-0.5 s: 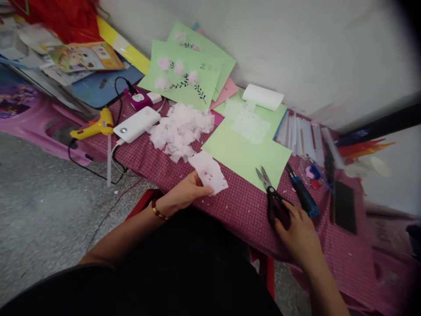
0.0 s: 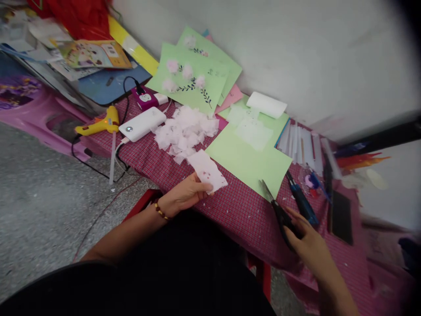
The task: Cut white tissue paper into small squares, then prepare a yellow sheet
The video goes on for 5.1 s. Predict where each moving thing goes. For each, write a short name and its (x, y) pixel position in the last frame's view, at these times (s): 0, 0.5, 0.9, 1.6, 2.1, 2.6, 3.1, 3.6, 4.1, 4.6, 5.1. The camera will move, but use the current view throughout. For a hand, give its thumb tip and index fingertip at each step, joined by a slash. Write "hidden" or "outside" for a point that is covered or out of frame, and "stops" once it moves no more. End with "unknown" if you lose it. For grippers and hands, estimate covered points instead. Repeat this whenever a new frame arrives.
black-handled scissors: (280, 213) (257, 228) (251, 224) (249, 222) (248, 221) (253, 220) (272, 188) (257, 169) (255, 169) (251, 170) (248, 172)
folded white tissue sheet: (207, 171) (211, 172) (211, 173) (207, 176) (213, 180) (219, 181) (235, 146) (228, 137) (232, 144) (227, 140) (226, 145)
left hand: (216, 189)/(216, 175) (219, 178)/(217, 174) (220, 179)/(218, 175) (221, 189)/(222, 164) (227, 195)/(232, 171) (234, 201)/(237, 175) (232, 138)/(229, 139) (225, 134)/(218, 136) (229, 142)/(227, 135) (228, 133)/(226, 134) (231, 137)/(229, 138)
right hand: (283, 225)/(283, 210) (276, 240)/(240, 225) (272, 235)/(240, 225) (267, 233)/(238, 226) (266, 229)/(237, 224) (274, 231)/(240, 219) (295, 204)/(263, 190) (271, 177)/(247, 170) (270, 176)/(250, 172) (263, 178)/(246, 175) (263, 180)/(240, 174)

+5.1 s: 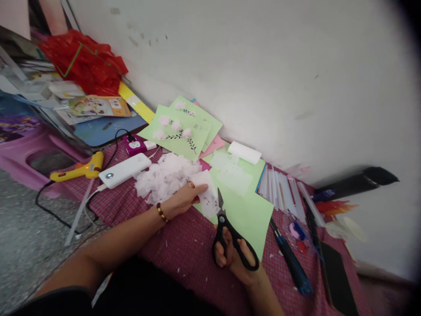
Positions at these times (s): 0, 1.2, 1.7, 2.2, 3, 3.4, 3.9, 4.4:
black-handled scissors: (227, 226) (230, 226) (234, 225) (240, 225) (247, 217) (253, 224) (282, 231) (259, 229)
folded white tissue sheet: (207, 193) (213, 203) (215, 208) (212, 196) (218, 202) (227, 204) (220, 208) (213, 202)
left hand: (209, 187)/(209, 187) (215, 200)/(212, 206) (217, 215)/(212, 220) (208, 190)/(206, 194) (212, 201)/(210, 199) (241, 209)/(241, 207) (239, 209)/(243, 202) (206, 207)/(205, 211)
right hand: (241, 238)/(219, 228) (245, 235)/(227, 229) (244, 234)/(228, 231) (246, 237)/(231, 224) (243, 231)/(247, 214) (266, 239)/(242, 227) (297, 249)/(265, 223) (266, 245)/(249, 233)

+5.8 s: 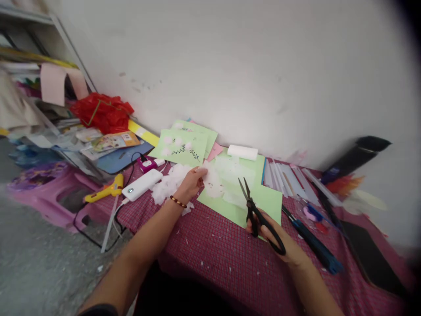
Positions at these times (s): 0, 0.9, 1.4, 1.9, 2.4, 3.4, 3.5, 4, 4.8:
black-handled scissors: (255, 212) (238, 202) (234, 210) (225, 213) (219, 212) (222, 209) (222, 210) (223, 205) (226, 207)
folded white tissue sheet: (212, 180) (208, 190) (203, 182) (198, 173) (203, 178) (199, 174) (199, 175) (203, 178) (208, 184)
left hand: (209, 170)/(206, 170) (208, 187)/(209, 186) unknown
right hand: (262, 226)/(250, 211) (238, 211)/(235, 205) (240, 225)/(232, 211) (226, 224)/(221, 210) (218, 220)/(217, 209) (219, 219)/(221, 209) (220, 219)/(220, 209) (225, 214)/(219, 208) (223, 212)/(224, 207)

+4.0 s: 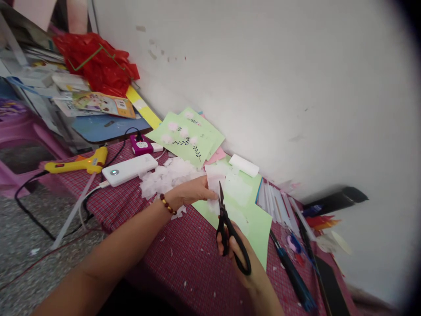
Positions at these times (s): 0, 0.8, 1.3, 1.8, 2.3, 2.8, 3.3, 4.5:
black-handled scissors: (226, 222) (226, 223) (227, 223) (229, 223) (230, 222) (225, 225) (215, 219) (211, 208)
folded white tissue sheet: (214, 187) (215, 193) (214, 197) (217, 199) (214, 195) (210, 193) (204, 178) (188, 170)
left hand: (219, 202)/(226, 191) (219, 181)/(216, 184) (218, 191)/(218, 196) (220, 200)/(222, 204) (218, 198)/(220, 194) (215, 191)/(212, 193) (205, 192)/(206, 185) (189, 173)/(184, 173)
right hand: (230, 235)/(219, 223) (223, 229)/(221, 220) (233, 235)/(221, 226) (232, 232)/(222, 225) (238, 232)/(223, 223) (229, 235)/(218, 224) (219, 228)/(210, 225) (215, 217)/(205, 216)

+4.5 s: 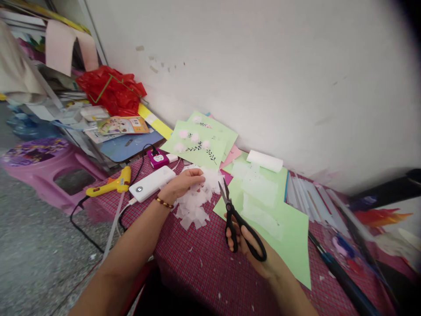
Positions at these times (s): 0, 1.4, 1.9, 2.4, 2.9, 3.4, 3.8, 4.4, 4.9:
black-handled scissors: (235, 216) (226, 222) (251, 215) (287, 213) (276, 218) (244, 232) (243, 230) (240, 225) (234, 228)
folded white tissue sheet: (205, 178) (208, 191) hidden hidden hidden hidden hidden hidden hidden
white tissue strip: hidden hidden hidden (245, 206) (230, 187) (221, 195) (220, 194) (207, 189) (212, 195)
left hand: (206, 181)/(201, 182) (211, 191)/(206, 195) (205, 183)/(197, 188) (248, 226)/(238, 213) (236, 189)/(234, 187) (217, 203)/(223, 193) (215, 203)/(224, 194) (207, 190)/(203, 192) (211, 197)/(208, 200)
right hand: (241, 226)/(230, 225) (228, 230)/(222, 228) (264, 229)/(241, 219) (300, 226)/(275, 212) (280, 231)/(264, 212) (241, 243)/(231, 220) (241, 241)/(232, 221) (238, 235)/(230, 220) (230, 237)/(222, 222)

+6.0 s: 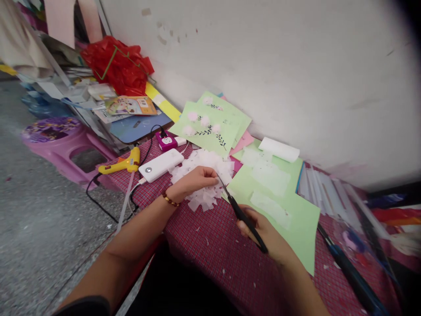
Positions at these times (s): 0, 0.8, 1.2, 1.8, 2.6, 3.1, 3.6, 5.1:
black-handled scissors: (240, 213) (240, 213) (238, 208) (242, 208) (340, 233) (375, 246) (320, 234) (262, 219)
white tissue strip: (270, 208) (270, 208) (270, 208) (270, 208) (270, 208) (289, 217) (263, 190) (236, 169)
left hand: (218, 183)/(215, 185) (218, 181)/(214, 184) (219, 185)/(216, 187) (218, 183)/(226, 163) (223, 175)/(230, 166) (274, 206)/(281, 203) (261, 185)/(259, 185) (245, 168)/(241, 159)
right hand: (236, 221)/(229, 211) (237, 222)/(231, 211) (236, 217)/(230, 209) (257, 222)/(235, 210) (365, 254)/(316, 228) (396, 264)/(340, 236) (330, 253)/(303, 231) (259, 232)/(254, 214)

